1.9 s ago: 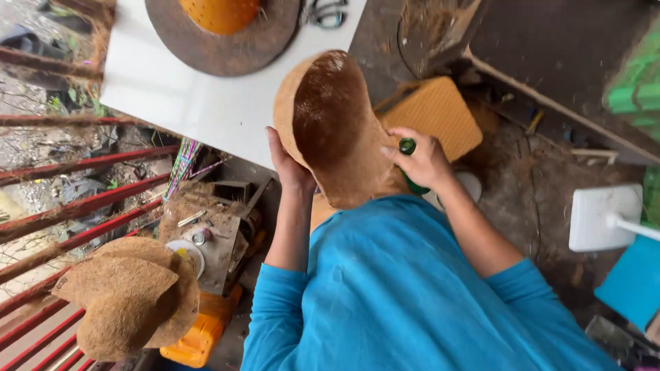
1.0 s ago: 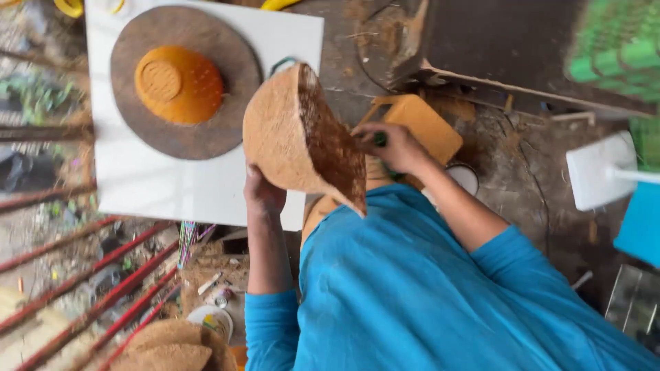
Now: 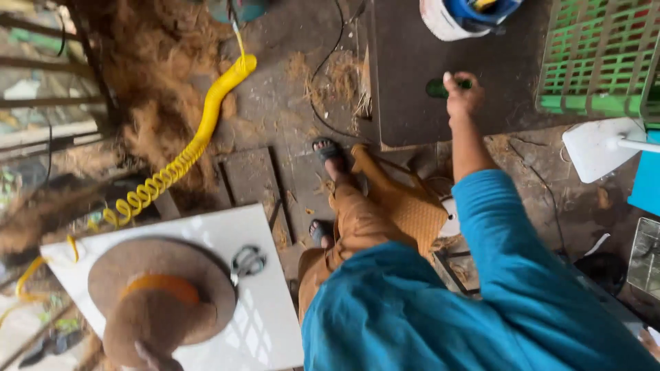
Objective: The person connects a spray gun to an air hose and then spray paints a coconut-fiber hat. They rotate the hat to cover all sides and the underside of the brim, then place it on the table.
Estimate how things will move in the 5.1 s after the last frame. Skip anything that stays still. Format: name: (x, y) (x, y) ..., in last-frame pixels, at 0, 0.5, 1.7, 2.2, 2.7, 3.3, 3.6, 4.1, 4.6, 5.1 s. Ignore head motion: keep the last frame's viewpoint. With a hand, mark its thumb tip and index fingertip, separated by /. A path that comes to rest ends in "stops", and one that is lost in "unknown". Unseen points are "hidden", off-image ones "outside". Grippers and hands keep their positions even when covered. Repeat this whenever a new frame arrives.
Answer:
brown coconut-fiber cap: (153, 322) (165, 348) stops
green glass bottle: (443, 88) (431, 60) hidden hidden hidden hidden hidden hidden hidden hidden
yellow coiled air hose: (191, 153) (191, 153) (191, 153) (191, 153) (131, 198) (144, 178) (137, 189) (122, 195) (122, 205) (136, 171)
left hand: (150, 310)/(111, 336) (281, 215)/(236, 200) (124, 280)/(52, 317) (20, 322)/outside outside outside outside outside outside outside
right hand: (448, 75)/(457, 76) (434, 63)/(455, 52) outside outside/(17, 330) outside outside outside outside outside outside

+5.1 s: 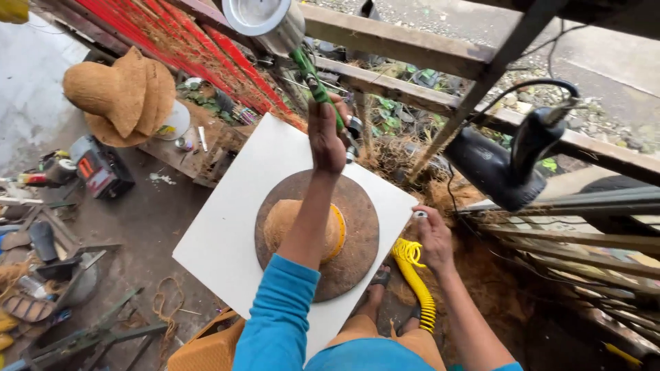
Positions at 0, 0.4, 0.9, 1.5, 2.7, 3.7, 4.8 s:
yellow coiled air hose: (415, 276) (428, 288) (455, 288) outside outside outside outside
left hand: (321, 102)/(338, 99) (327, 99)/(341, 93) (345, 111)/(328, 93) outside outside outside outside
right hand: (419, 217)/(412, 208) (482, 269)/(474, 258) (521, 286)/(518, 270) outside outside outside outside

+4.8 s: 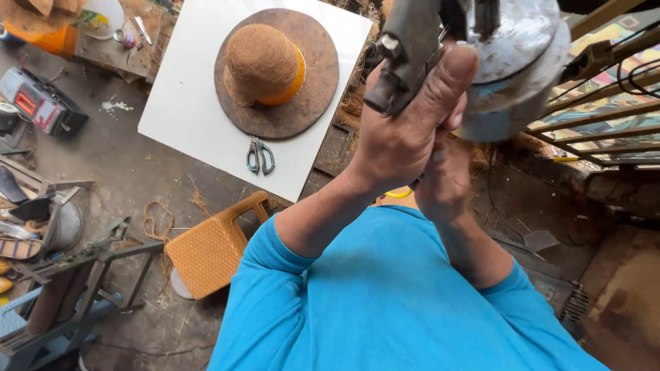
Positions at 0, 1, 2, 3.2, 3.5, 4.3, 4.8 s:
brown coconut-fiber cap: (260, 64) (260, 64) (260, 64) (186, 43) (165, 51) (139, 15) (138, 8)
yellow coiled air hose: (398, 193) (347, 172) (356, 145) (277, 174) (238, 168) (215, 151) (159, 151)
gray spray gun with metal canister: (469, 57) (350, 105) (397, 79) (266, 128) (199, 109) (135, 68) (67, 46)
left hand: (463, 65)/(449, 110) (314, 142)/(311, 130) (259, 81)/(227, 75) (160, 58)/(147, 51) (108, 77)/(135, 60) (63, 39)/(107, 19) (55, 18)/(104, 7)
right hand: (431, 148)/(415, 162) (379, 117)/(382, 105) (418, 82)/(423, 87) (306, 131)/(309, 148) (243, 120)/(257, 117) (167, 80)/(185, 73) (105, 61)/(132, 63)

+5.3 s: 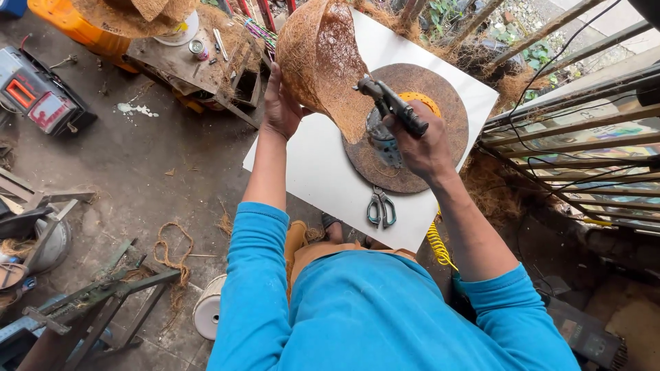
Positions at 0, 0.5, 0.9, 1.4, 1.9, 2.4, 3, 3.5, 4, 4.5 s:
brown coconut-fiber cap: (322, 62) (324, 75) (327, 80) (322, 83) (314, 87) (316, 92) (308, 96) (303, 103) (301, 110) (298, 110)
yellow coiled air hose: (437, 245) (438, 241) (442, 240) (438, 237) (433, 237) (434, 233) (435, 231) (432, 237) stops
gray spray gun with metal canister: (392, 116) (400, 119) (391, 128) (380, 144) (389, 136) (377, 151) (378, 160) (387, 149) (389, 144) (382, 168)
left hand: (274, 67)/(296, 54) (274, 75)/(297, 65) (281, 78)/(310, 73) (276, 80)/(300, 72) (268, 81)/(290, 70) (269, 83)/(289, 70) (256, 90)/(277, 74) (249, 96)/(270, 78) (246, 100)/(270, 83) (239, 105)/(262, 82)
right hand: (386, 120)/(395, 127) (399, 117)/(411, 128) (389, 130)/(399, 135) (374, 146)/(386, 148) (382, 134)/(400, 145) (374, 152)/(387, 158) (373, 164)/(387, 168) (381, 150)/(389, 152) (382, 143)/(395, 151) (377, 169)/(389, 172)

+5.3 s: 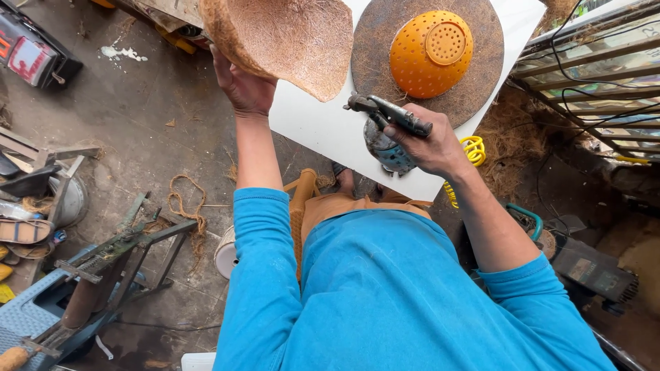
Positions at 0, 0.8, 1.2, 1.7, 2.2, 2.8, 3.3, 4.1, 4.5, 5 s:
brown coconut-fiber cap: (280, 39) (299, 61) (301, 67) (324, 69) (317, 75) (328, 82) (334, 80) (316, 58) (409, 43) (437, 44)
yellow coiled air hose: (469, 155) (469, 159) (472, 160) (449, 197) (443, 198) (443, 196) (445, 195) (449, 197) (463, 193) (478, 200)
gray spray gun with metal canister: (389, 127) (387, 126) (383, 135) (409, 110) (406, 103) (402, 79) (395, 107) (426, 109) (487, 127) (504, 146)
left hand: (215, 54)/(240, 22) (223, 64)/(251, 29) (241, 61)/(279, 38) (263, 60)/(310, 64) (258, 52)/(302, 76) (269, 51)/(319, 62) (275, 48)/(323, 60) (311, 62)/(266, 22) (432, 69)/(400, 14) (447, 77)/(421, 23)
right hand: (385, 129)/(398, 132) (383, 136)/(382, 124) (371, 154)/(373, 137) (401, 127)/(404, 111) (393, 117)/(407, 112) (391, 93)/(405, 87) (386, 127)/(394, 113) (428, 113)/(429, 106) (500, 126)/(500, 116) (517, 145)/(509, 144)

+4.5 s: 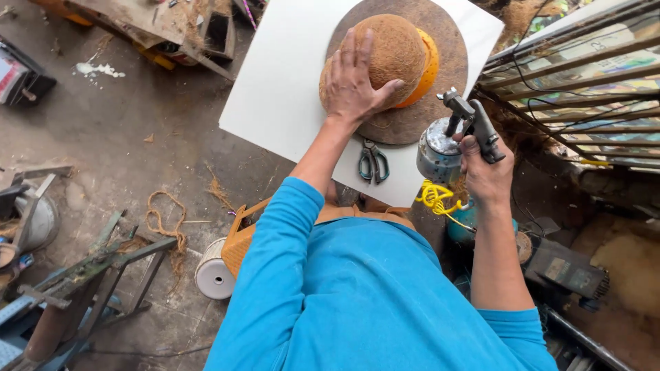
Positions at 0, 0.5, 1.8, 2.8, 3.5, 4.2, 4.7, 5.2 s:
brown coconut-fiber cap: (379, 60) (406, 60) (363, 21) (257, 42) (267, 54) (260, 52) (277, 65) (281, 69)
yellow coiled air hose: (436, 199) (451, 206) (471, 181) (423, 202) (426, 196) (432, 198) (435, 193) (439, 198)
gray spray gun with metal canister: (454, 136) (472, 153) (473, 121) (360, 101) (362, 106) (362, 117) (391, 107) (395, 128)
left hand: (402, 83)/(369, 33) (418, 90)/(390, 41) (363, 57)/(306, 0) (266, 88)/(189, 31) (265, 85)/(206, 42) (278, 101)/(197, 46) (287, 119)/(212, 55) (297, 102)/(228, 67)
right hand: (465, 135)/(465, 125) (483, 152)/(477, 152) (484, 133)/(479, 116) (361, 113)/(361, 115) (361, 112)/(369, 116) (360, 126)/(367, 127) (389, 107)/(404, 118) (399, 137)/(399, 116)

